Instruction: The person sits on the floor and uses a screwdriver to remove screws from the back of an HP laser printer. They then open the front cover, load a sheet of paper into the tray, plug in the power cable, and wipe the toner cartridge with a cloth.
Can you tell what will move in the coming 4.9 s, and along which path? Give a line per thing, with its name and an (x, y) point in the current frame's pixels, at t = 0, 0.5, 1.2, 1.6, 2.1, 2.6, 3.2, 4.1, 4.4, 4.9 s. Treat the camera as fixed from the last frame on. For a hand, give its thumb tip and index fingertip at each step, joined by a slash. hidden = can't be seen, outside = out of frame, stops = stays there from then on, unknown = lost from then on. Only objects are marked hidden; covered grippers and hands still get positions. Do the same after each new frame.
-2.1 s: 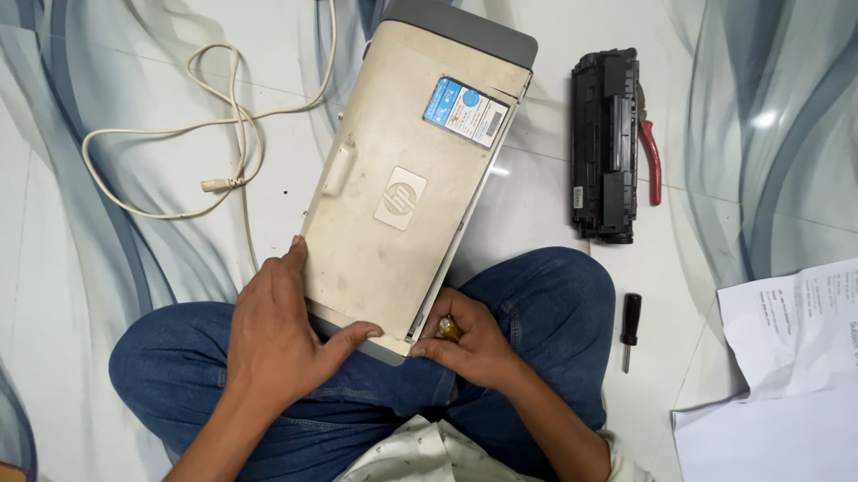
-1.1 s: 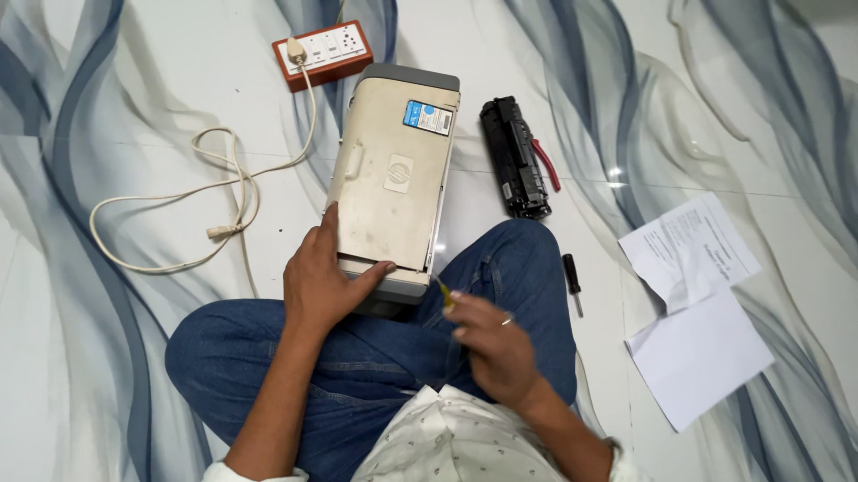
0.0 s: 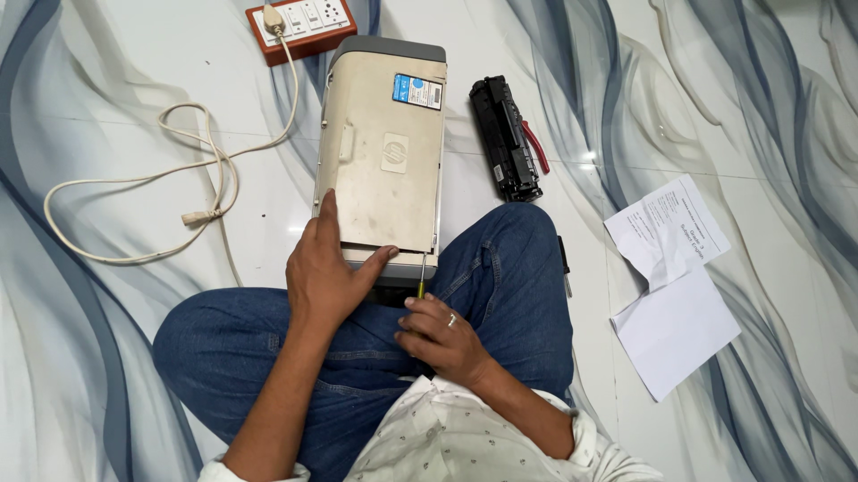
beige and gray HP laser printer: (385, 158) (383, 156) (385, 155) (385, 158) (385, 157) (379, 154) (386, 152) (404, 144) (393, 153) (402, 140)
yellow-handled screwdriver: (421, 289) (432, 282) (429, 282) (433, 266) (438, 243) (443, 241) (434, 210) (458, 227) (438, 249) (404, 270)
left hand: (395, 250)/(326, 192) (397, 251)/(325, 191) (397, 251)/(326, 190) (394, 253)/(324, 192) (400, 256)/(334, 186) (406, 248)/(401, 206) (411, 240)/(400, 202) (412, 234)/(376, 180) (377, 202)/(351, 164) (336, 150)/(321, 123)
right hand: (405, 341)/(400, 337) (430, 321)/(428, 321) (426, 322)/(421, 318) (434, 284)/(437, 264) (435, 255)/(429, 233) (438, 254)/(429, 233) (424, 219)/(416, 205) (438, 235)/(438, 220) (418, 276)/(422, 245) (390, 283)/(384, 262)

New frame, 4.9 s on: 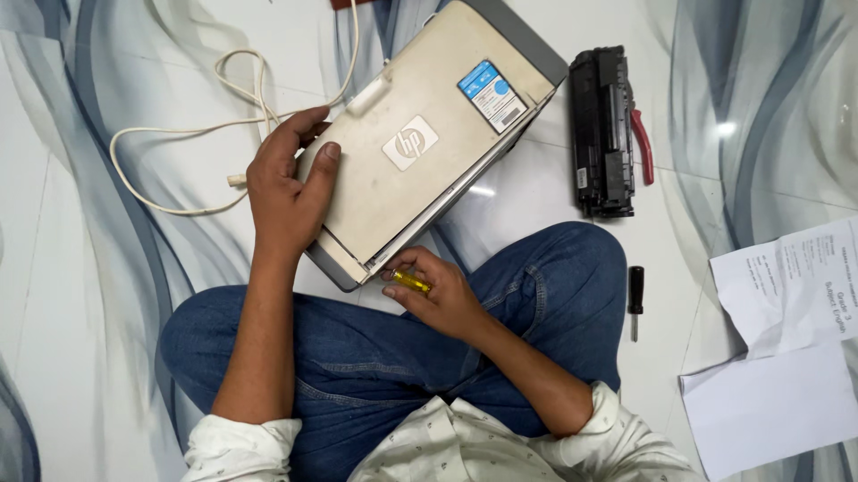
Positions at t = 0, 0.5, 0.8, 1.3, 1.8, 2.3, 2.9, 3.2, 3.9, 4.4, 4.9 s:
beige and gray HP laser printer: (418, 141) (403, 140) (399, 149) (435, 164) (431, 167) (428, 168) (424, 165) stops
yellow-handled screwdriver: (409, 281) (436, 254) (450, 246) (509, 209) (502, 209) (538, 219) (445, 350) (436, 351) (459, 343) (449, 282) (438, 258)
left hand: (334, 146)/(322, 112) (323, 168)/(309, 122) (321, 226)/(322, 153) (376, 273)/(380, 208) (362, 221)/(359, 181) (383, 229)/(380, 193) (396, 274)/(392, 199) (398, 275)/(391, 198) (404, 279)/(389, 195) (414, 280)/(388, 192) (415, 277)/(393, 190)
right hand: (390, 293)/(389, 268) (442, 250)/(416, 245) (460, 228)/(440, 216) (517, 192)/(514, 178) (504, 193)/(502, 178) (541, 216)/(554, 199) (431, 349)/(435, 353) (430, 346)/(419, 347) (447, 333)/(439, 330) (440, 299)/(436, 272) (428, 276)/(426, 254)

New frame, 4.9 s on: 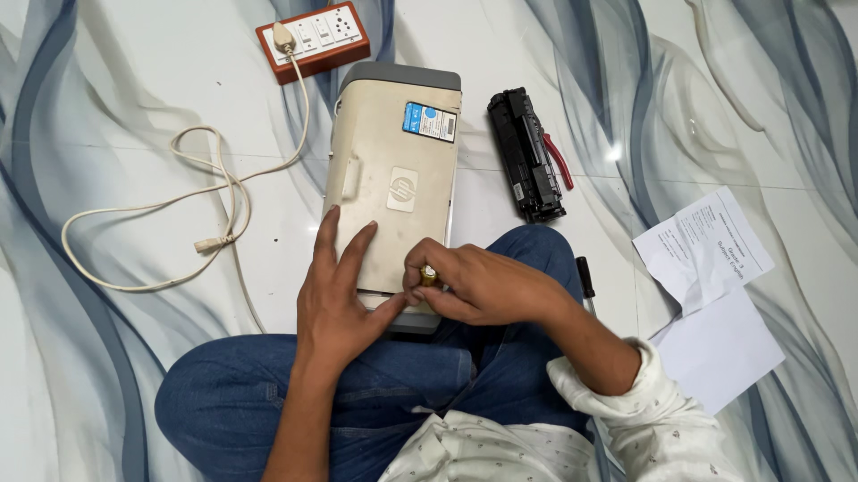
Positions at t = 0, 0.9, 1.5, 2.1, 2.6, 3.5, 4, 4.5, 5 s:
yellow-handled screwdriver: (428, 276) (431, 269) (499, 319) (494, 325) (477, 356) (474, 354) (454, 344) (513, 333) (521, 320)
left hand: (405, 299)/(370, 224) (411, 300)/(371, 225) (414, 301)/(370, 227) (415, 303)/(370, 228) (418, 306)/(366, 227) (424, 306)/(373, 233) stops
right hand: (422, 294)/(416, 274) (429, 291)/(421, 267) (489, 330)/(500, 316) (481, 331)/(486, 320) (468, 362)/(474, 358) (471, 380)/(480, 374) (454, 395)/(452, 391) (488, 345)/(494, 335) (506, 329)/(525, 314)

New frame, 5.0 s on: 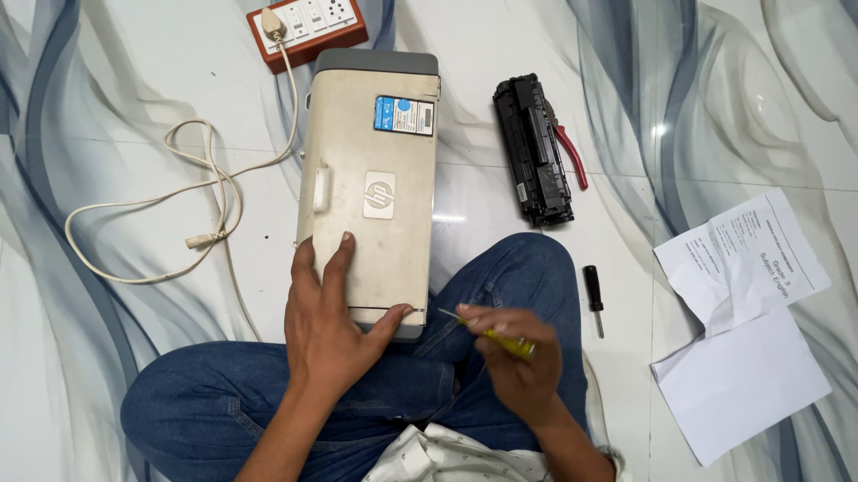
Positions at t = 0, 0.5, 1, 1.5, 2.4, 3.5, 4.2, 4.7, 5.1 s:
beige and gray HP laser printer: (369, 194) (367, 196) (362, 196) (357, 196) (353, 197) (358, 193) (349, 192) (340, 189) (336, 186)
yellow-handled screwdriver: (496, 336) (469, 365) (522, 284) (510, 277) (482, 317) (473, 324) (467, 336) (453, 344) (444, 336)
right hand: (480, 343)/(499, 330) (452, 363)/(466, 365) (526, 278)/(523, 264) (517, 272)/(500, 254) (480, 322)/(486, 281) (453, 325)/(476, 315) (443, 337)/(475, 330) (423, 338)/(448, 332) (420, 328)/(441, 325)

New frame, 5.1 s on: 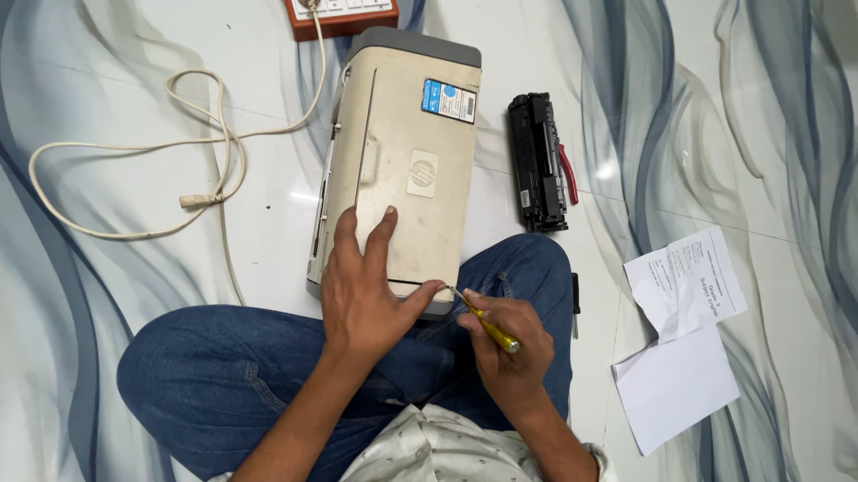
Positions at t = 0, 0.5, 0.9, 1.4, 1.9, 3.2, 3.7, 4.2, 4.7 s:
beige and gray HP laser printer: (397, 170) (398, 181) (398, 187) (404, 190) (418, 188) (425, 179) (407, 172) (413, 169) (423, 163)
yellow-handled screwdriver: (488, 324) (491, 295) (478, 319) (565, 260) (497, 76) (612, 190) (376, 259) (370, 240) (435, 103)
left hand: (439, 286)/(387, 209) (435, 289)/(386, 214) (435, 287)/(387, 214) (436, 287)/(389, 216) (449, 290)/(406, 222) (299, 176)/(234, 105) (336, 255)/(284, 151) (332, 241)/(281, 142) (330, 244)/(291, 136)
right hand: (461, 316)/(488, 313) (470, 291)/(487, 281) (459, 308)/(476, 298) (557, 247)/(561, 237) (496, 63)/(481, 53) (596, 177)/(597, 171) (384, 261)/(348, 218) (402, 250)/(353, 214) (429, 117)/(416, 95)

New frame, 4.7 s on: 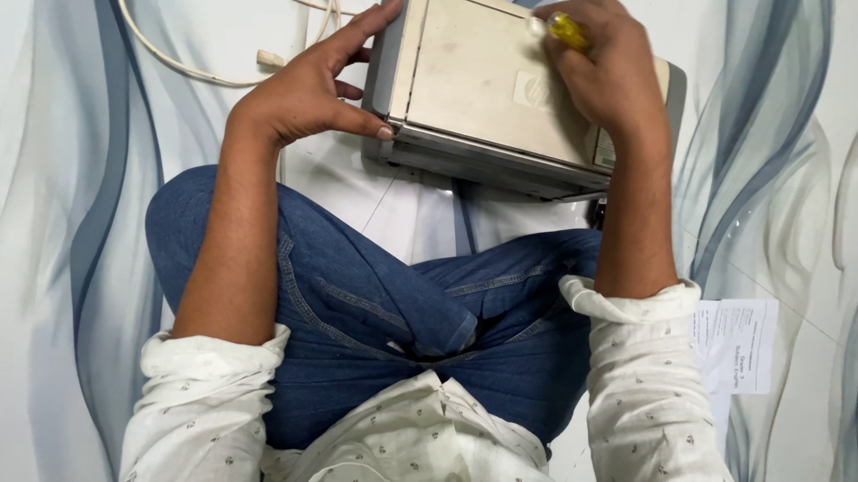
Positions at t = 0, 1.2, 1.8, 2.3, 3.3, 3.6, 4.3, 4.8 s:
beige and gray HP laser printer: (520, 96) (510, 95) (513, 96) (509, 95) (509, 95) (509, 95) (513, 97) (523, 77)
yellow-handled screwdriver: (566, 31) (576, 167) (590, 151) (495, 225) (523, 225) (709, 170) (685, 126) (690, 145)
left hand: (385, 146)/(396, 1) (379, 132)/outside (379, 130)/outside (368, 144)/(341, 102) (410, 179)/(423, 156) (348, 11)/outside (424, 25)/outside (420, 81)/outside
right hand: (552, 45)/(548, 13) (595, 150)/(575, 101) (597, 139)/(583, 83) (482, 210)/(471, 187) (490, 217)/(484, 202) (695, 153)/(681, 149) (678, 107)/(648, 100) (688, 123)/(679, 93)

